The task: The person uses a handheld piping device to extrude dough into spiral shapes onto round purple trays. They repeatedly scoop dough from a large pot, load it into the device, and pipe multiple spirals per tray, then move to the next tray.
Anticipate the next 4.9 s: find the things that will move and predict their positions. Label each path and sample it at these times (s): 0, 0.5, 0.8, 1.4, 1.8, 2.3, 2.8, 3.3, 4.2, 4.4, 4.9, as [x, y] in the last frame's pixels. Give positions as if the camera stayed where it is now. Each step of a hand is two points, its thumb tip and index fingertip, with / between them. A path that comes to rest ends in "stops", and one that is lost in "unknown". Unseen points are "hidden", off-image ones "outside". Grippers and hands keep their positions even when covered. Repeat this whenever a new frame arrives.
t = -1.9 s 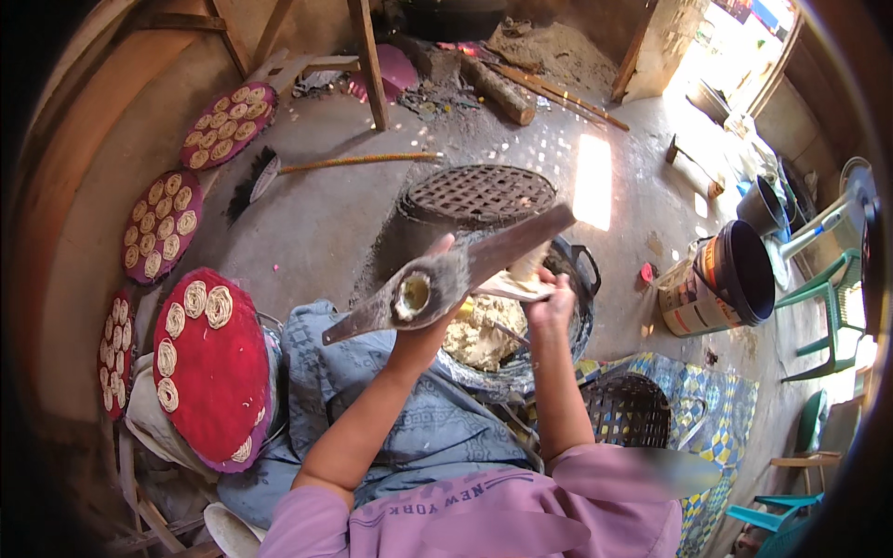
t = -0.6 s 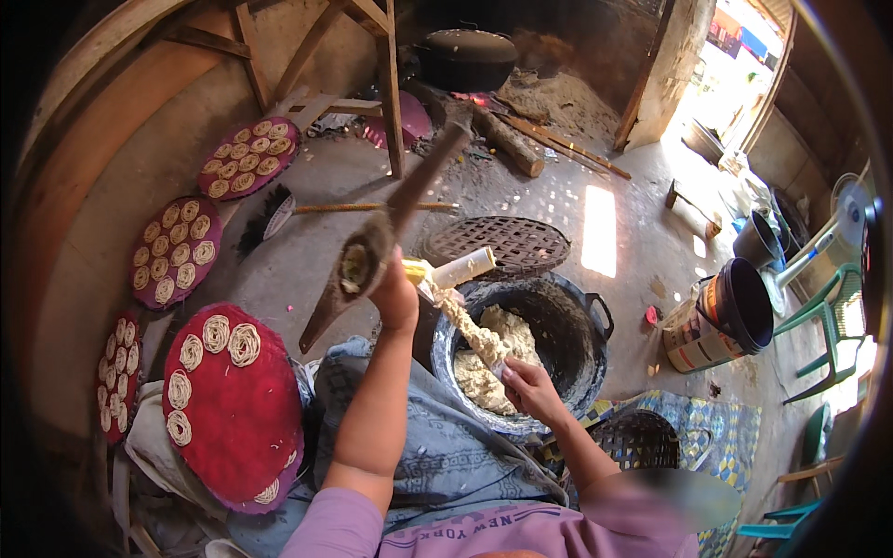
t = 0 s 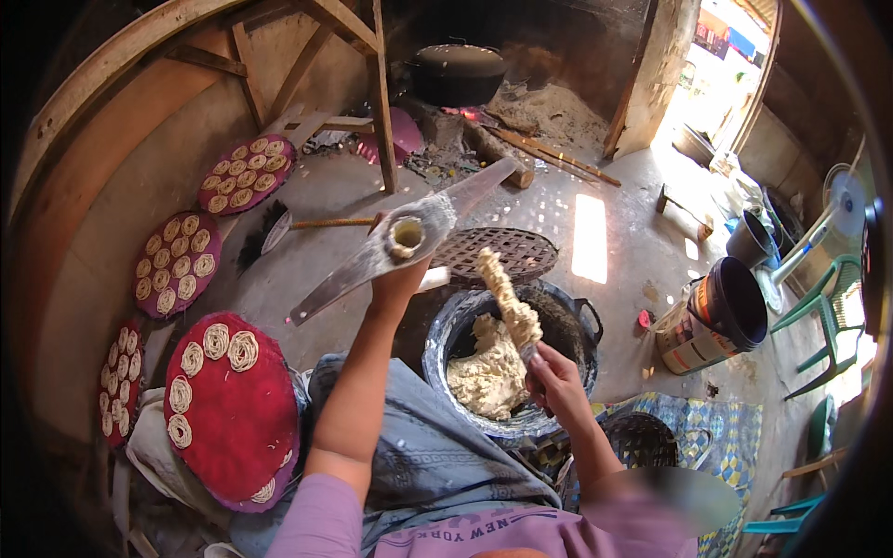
wooden dough press with brass cylinder: [407, 234] [468, 276] [453, 263] [461, 275] [487, 293] [466, 272] [458, 266] [419, 251] [224, 429] [233, 459] [258, 512]
wooden press plunger with handle: [416, 282] [387, 310] [378, 304] [373, 303] [390, 294] [383, 298] hidden hidden [262, 343] [190, 421] [228, 483]
dough-covered spatula: [515, 312] [503, 272] [491, 311] [552, 319] [540, 311] [531, 302] [526, 296] [505, 345] [526, 395] stops
left hand: [430, 236]/[420, 223] [490, 276]/[478, 264] [463, 266]/[453, 262] [472, 282]/[463, 278] [487, 283]/[473, 283] [473, 269]/[459, 269] [463, 264]/[450, 262] [428, 250]/[413, 249] [242, 433]/[218, 413] [260, 460]/[234, 437] [299, 519]/[264, 468]
right hand: [533, 355]/[523, 348] [502, 323]/[513, 290] [491, 354]/[490, 334] [599, 343]/[577, 319] [586, 337]/[560, 316] [578, 341]/[563, 318] [552, 336]/[546, 321] [526, 368]/[520, 364] [254, 349]/[246, 328] [220, 466]/[169, 378] [239, 487]/[297, 502]

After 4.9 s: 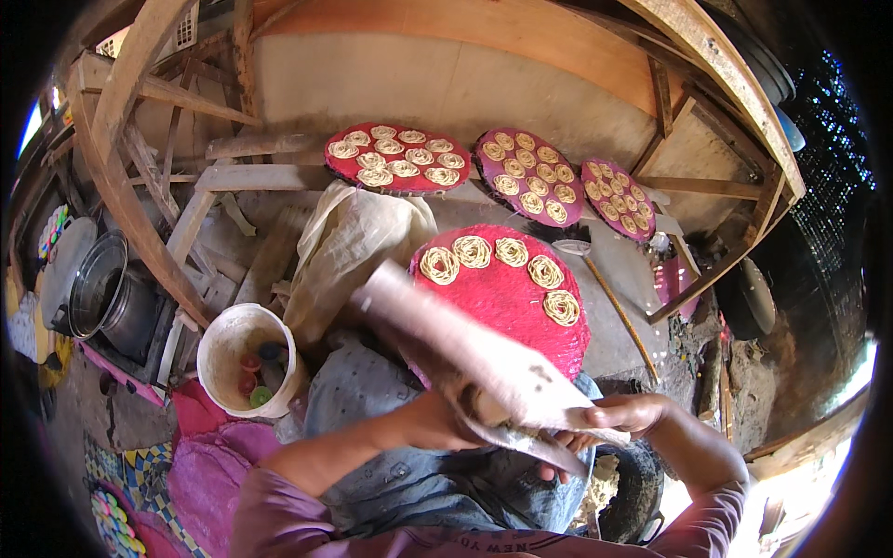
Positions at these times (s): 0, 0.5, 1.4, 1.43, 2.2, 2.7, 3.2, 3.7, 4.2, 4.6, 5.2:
wooden dough press with brass cylinder: [472, 410] [471, 264] [459, 280] [464, 282] [501, 256] [511, 252] [509, 264] [537, 260] [553, 264] [548, 271] [543, 264]
wooden press plunger with handle: [513, 377] [499, 229] [478, 245] [481, 247] [514, 230] [524, 226] [522, 239] [548, 238] [564, 242] [561, 250] [572, 243]
left hand: [496, 452]/[515, 392] [374, 149]/[419, 152] [358, 158]/[388, 167] [364, 162]/[393, 170] [409, 160]/[437, 165] [415, 149]/[447, 159] [423, 165]/[444, 176] [457, 159]/[479, 171] [470, 167]/[484, 178] [471, 169]/[481, 182] [466, 142]/[514, 167]
right hand: [591, 411]/[526, 445] [552, 242]/[521, 300] [537, 270]/[504, 294] [536, 272]/[508, 297] [554, 243]/[538, 286] [564, 243]/[561, 292] [559, 257]/[558, 300] [587, 248]/[581, 293] [598, 251]/[598, 298] [596, 259]/[604, 310] [614, 266]/[592, 314]

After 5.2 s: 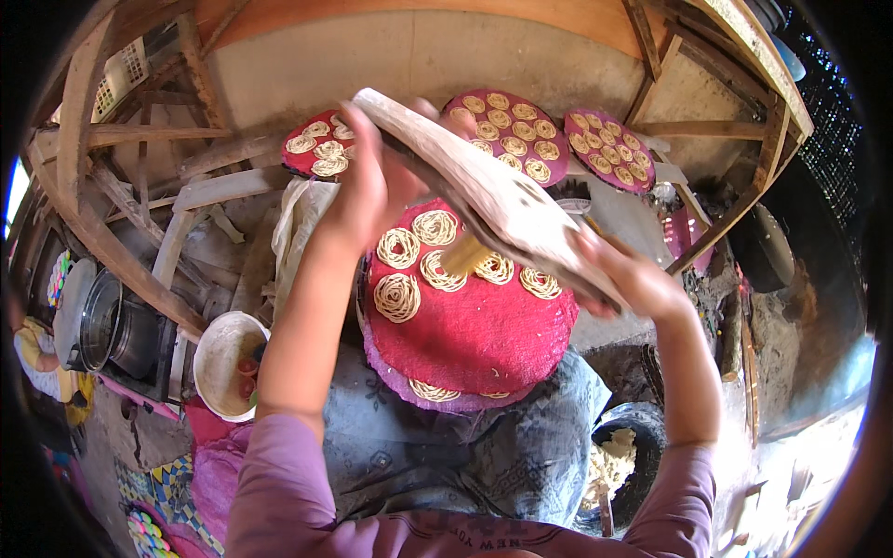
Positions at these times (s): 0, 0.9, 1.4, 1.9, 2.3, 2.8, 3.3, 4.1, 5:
wooden dough press with brass cylinder: [483, 237] [665, 483] [657, 411] [727, 373] [693, 398] [695, 402] [680, 419] [680, 421] [681, 403]
wooden press plunger with handle: [516, 206] [696, 482] [638, 514] [708, 423] [691, 391] [669, 354] [662, 360] [647, 359] [638, 368]
dough-covered spatula: [604, 511] [604, 511] [604, 511] [600, 494] [642, 463] [616, 458] [696, 491] [724, 492] [677, 458]
left hand: [360, 114]/[431, 129] [633, 504]/[626, 496] [661, 424]/[658, 412] [728, 405]/[733, 382] [693, 409]/[700, 393] [692, 401]/[697, 390] [681, 416]/[683, 406] [678, 418]/[680, 411] [682, 409]/[686, 402]
right hand: [578, 229]/[566, 288] [700, 462]/[719, 447] [684, 489]/[687, 486] [595, 490]/[602, 500] [641, 475]/[638, 478] [607, 464]/[605, 468] [687, 526]/[670, 519] [703, 526]/[712, 510] [648, 488]/[646, 478]

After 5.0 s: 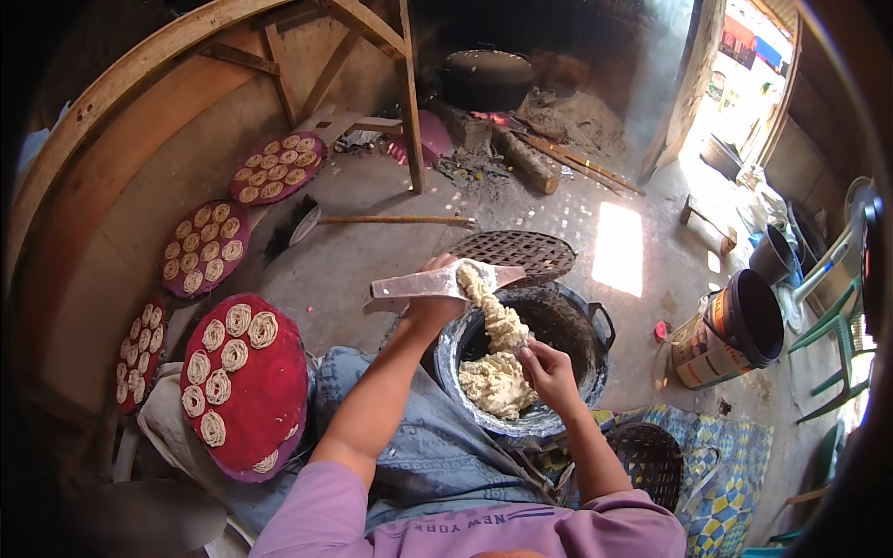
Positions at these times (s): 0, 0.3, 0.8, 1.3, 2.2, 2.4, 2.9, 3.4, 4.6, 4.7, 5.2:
wooden dough press with brass cylinder: [463, 279] [401, 253] [227, 347] [312, 448] [212, 411] [208, 412] [192, 423] [211, 409] [230, 365] [240, 350] [333, 315]
wooden press plunger with handle: [391, 303] [392, 331] [395, 385] [274, 408] [198, 372] [191, 379] [177, 393] [204, 380] [238, 334] [251, 316] [351, 287]
dough-covered spatula: [502, 321] [531, 381] [532, 391] [533, 403] stops
left hand: [472, 280]/[467, 274] [419, 253]/[403, 231] [260, 338]/[257, 319] [335, 446]/[325, 421] [127, 390]/[135, 368] [134, 407]/[138, 387] [117, 410]/[120, 395] [123, 392]/[134, 362] [244, 446]/[229, 429] [246, 456]/[230, 441] [255, 431]/[255, 416]
right hand: [527, 354]/[521, 348] [532, 393]/[539, 388] [431, 342]/[364, 411] [309, 460]/[267, 374] [213, 356]/[267, 397] [203, 376]/[255, 391] [195, 388]/[247, 402] [233, 373]/[281, 390] [265, 355]/[297, 371] [284, 345]/[306, 373] [393, 313]/[347, 377]

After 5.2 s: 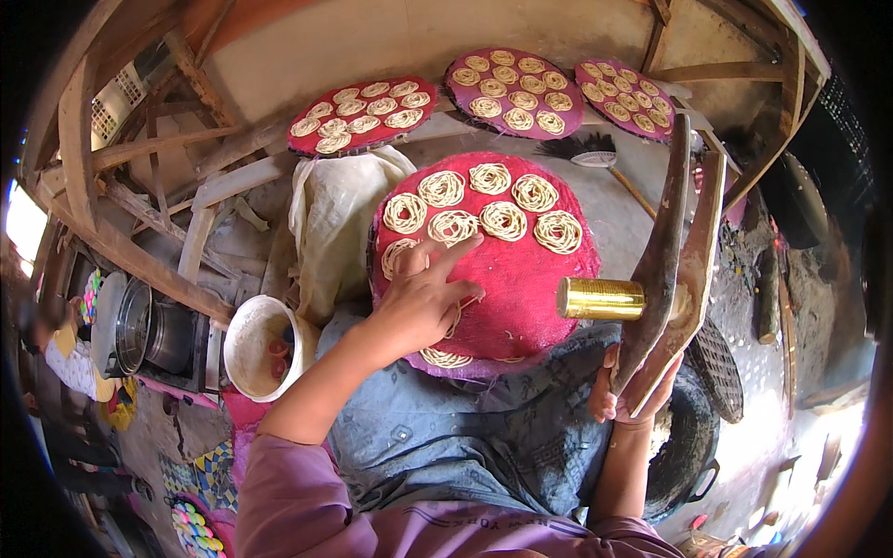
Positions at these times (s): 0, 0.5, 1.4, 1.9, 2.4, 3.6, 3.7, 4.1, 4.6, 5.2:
wooden dough press with brass cylinder: [647, 300] [669, 301] [655, 301] [565, 304] [503, 226] [529, 236] [529, 235] [548, 219] [564, 236] [572, 236]
wooden press plunger with handle: [688, 301] [705, 304] [694, 303] [627, 285] [527, 194] [565, 216] [566, 215] [582, 204] [604, 217] [590, 206]
left hand: [455, 309]/[475, 297] [432, 304]/[455, 293] [432, 303]/[460, 300] [396, 84]/[500, 80] [392, 124]/[429, 109] [496, 206]/[494, 225] [499, 212]/[501, 232] [501, 240]/[495, 238] [385, 81]/[474, 66] [441, 111]/[470, 115]
right hand: [687, 353]/[605, 360] [693, 355]/[623, 355] [689, 354]/[613, 357] [654, 343]/[573, 356] [570, 213]/[570, 271] [610, 251]/[594, 295] [611, 254]/[594, 297] [619, 245]/[598, 284] [658, 261]/[626, 300] [635, 218]/[642, 293]

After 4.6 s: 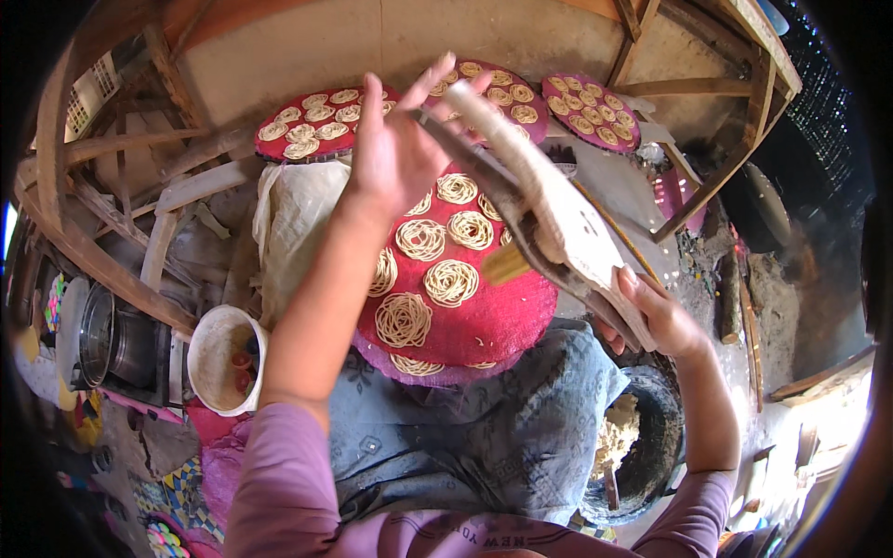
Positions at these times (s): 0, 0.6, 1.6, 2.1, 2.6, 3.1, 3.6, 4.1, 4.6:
wooden dough press with brass cylinder: [533, 244] [540, 244] [557, 249] [592, 248] [646, 301] [663, 307] [664, 309] [668, 311] [671, 377]
wooden press plunger with handle: [572, 226] [558, 215] [586, 239] [620, 245] [675, 310] [687, 317] [689, 319] [692, 321] [694, 379]
left hand: [363, 87]/[453, 77] [412, 120]/[442, 125] [528, 224]/[525, 244] [501, 286]/[500, 259] [488, 255]/[484, 247] [493, 255]/[488, 254] [489, 264]/[491, 260] [491, 263]/[485, 261] [640, 380]/[644, 340]
right hand: [626, 266]/[594, 305] [603, 226]/[608, 298] [624, 268]/[609, 308] [649, 281]/[624, 319] [664, 348]/[608, 361] [667, 350]/[619, 359] [669, 351]/[619, 361] [671, 354]/[621, 361] [685, 416]/[643, 425]

